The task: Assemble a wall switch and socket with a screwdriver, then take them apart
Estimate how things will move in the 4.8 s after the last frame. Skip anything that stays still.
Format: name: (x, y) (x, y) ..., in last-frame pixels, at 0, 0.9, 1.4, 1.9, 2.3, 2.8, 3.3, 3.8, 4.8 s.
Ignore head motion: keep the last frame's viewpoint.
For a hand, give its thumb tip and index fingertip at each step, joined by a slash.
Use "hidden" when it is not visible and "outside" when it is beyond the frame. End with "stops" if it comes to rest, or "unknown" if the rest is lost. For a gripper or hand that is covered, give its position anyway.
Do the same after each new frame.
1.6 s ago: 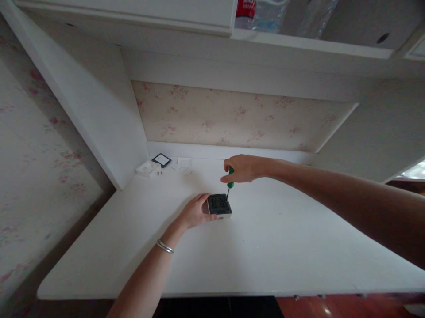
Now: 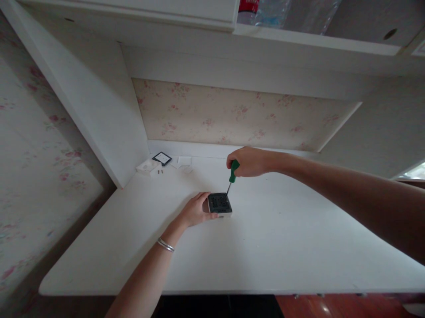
green-handled screwdriver: (232, 178) (219, 185) (218, 185) (221, 185) (217, 188) (217, 185) (215, 186) (212, 186) (215, 186)
right hand: (238, 172)/(231, 171) (222, 178)/(222, 177) (213, 177)/(222, 175) (217, 177)/(228, 180) (212, 179)/(220, 177) (211, 180)/(217, 177) (213, 185)/(208, 179) (208, 183)/(207, 176) (210, 177)/(207, 173)

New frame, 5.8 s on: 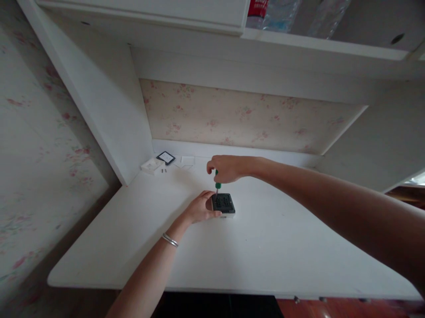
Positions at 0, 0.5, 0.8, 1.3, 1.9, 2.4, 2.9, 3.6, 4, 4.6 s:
green-handled screwdriver: (218, 185) (217, 184) (217, 185) (217, 184) (216, 186) (217, 187) (218, 187) (221, 175) (250, 179) (239, 211)
dark square socket module: (223, 203) (222, 203) (223, 203) (223, 204) (223, 203) (223, 203) (223, 203) (223, 201) (221, 196) (221, 194)
left hand: (220, 215)/(218, 195) (220, 215)/(218, 195) (220, 215)/(218, 195) (220, 215)/(218, 195) (221, 218)/(217, 194) (221, 218)/(216, 194) (221, 218)/(216, 195) (221, 215)/(216, 195) (220, 209)/(211, 187) (221, 207)/(212, 186)
right hand: (216, 179)/(211, 175) (213, 179)/(214, 175) (212, 180)/(213, 175) (215, 180)/(208, 172) (213, 179)/(207, 177) (211, 182)/(211, 179) (213, 180)/(210, 178) (226, 168)/(221, 169) (256, 179)/(256, 177) (241, 204)/(240, 206)

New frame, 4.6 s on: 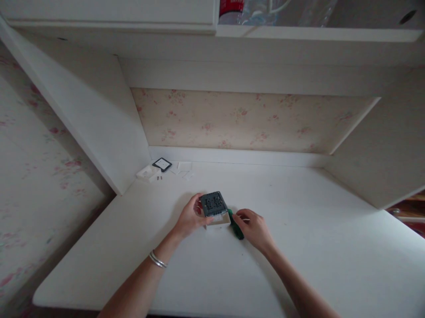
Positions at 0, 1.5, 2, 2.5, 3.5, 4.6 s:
left hand: (213, 218)/(205, 195) (209, 208)/(210, 201) (208, 207)/(209, 203) (209, 207)/(209, 207) (208, 208)/(207, 205) (211, 209)/(205, 203)
right hand: (236, 214)/(235, 217) (227, 204)/(223, 201) (226, 205)/(222, 201) (226, 206)/(222, 202) (224, 208)/(221, 205) (224, 209)/(221, 206)

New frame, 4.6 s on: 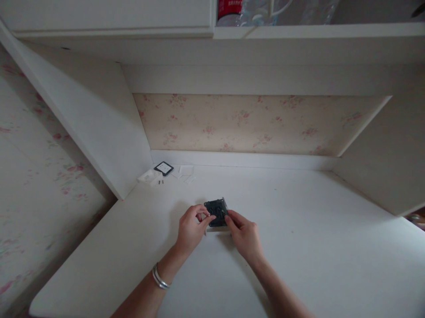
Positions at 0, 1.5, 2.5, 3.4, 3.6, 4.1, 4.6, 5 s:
dark square socket module: (216, 212) (236, 204) (238, 204) (247, 200) (238, 193) (204, 179) (190, 170) (190, 170)
white square mounting box: (218, 231) (218, 231) (218, 231) (218, 231) (218, 231) (218, 231) (218, 231) (209, 216)
small metal screw: (214, 216) (179, 193) (179, 193) (179, 193) hidden hidden hidden hidden
small metal screw: hidden hidden hidden (186, 202) (171, 200) (181, 190) (184, 188) (178, 186)
left hand: (213, 216)/(206, 209) (229, 208)/(230, 202) (231, 208)/(233, 208) (187, 202)/(188, 201) (171, 200)/(172, 199) (178, 191)/(179, 191) stops
right hand: (226, 217)/(223, 212) (237, 212)/(233, 206) (237, 212)/(233, 209) (247, 205)/(244, 203) (241, 196)/(239, 195) (212, 174)/(212, 175) unknown

